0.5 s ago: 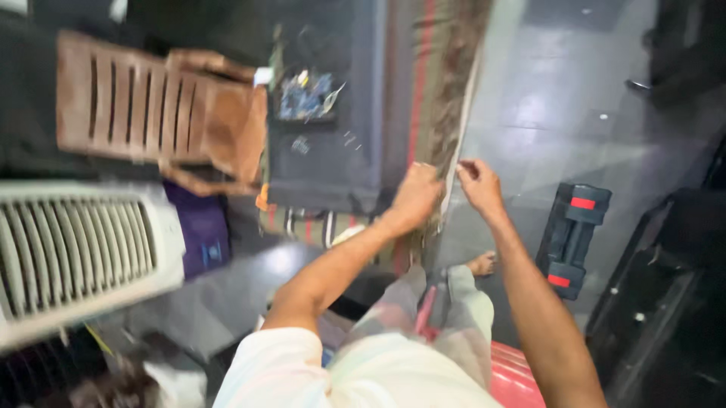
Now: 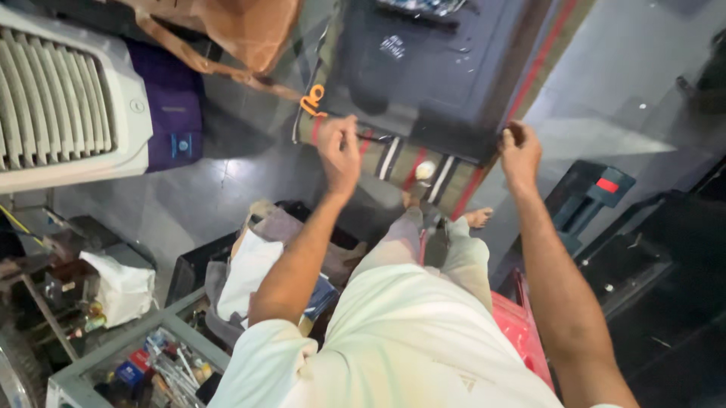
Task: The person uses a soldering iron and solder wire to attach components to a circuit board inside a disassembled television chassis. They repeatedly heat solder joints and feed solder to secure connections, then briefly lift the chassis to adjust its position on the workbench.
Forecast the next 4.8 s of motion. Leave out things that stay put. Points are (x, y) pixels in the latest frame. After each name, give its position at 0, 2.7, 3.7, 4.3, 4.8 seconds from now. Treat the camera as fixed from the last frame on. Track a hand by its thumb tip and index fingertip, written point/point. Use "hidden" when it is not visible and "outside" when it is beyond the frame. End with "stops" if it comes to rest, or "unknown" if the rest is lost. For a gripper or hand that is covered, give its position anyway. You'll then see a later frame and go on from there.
black television chassis with circuit board: (437, 40) outside outside stops
red plastic chair: (522, 340) (522, 340) (522, 340) (522, 340) (426, 361)
left hand: (353, 128)/(355, 124) outside (335, 55)/(323, 45) (336, 47)/(329, 47) (346, 12)/outside

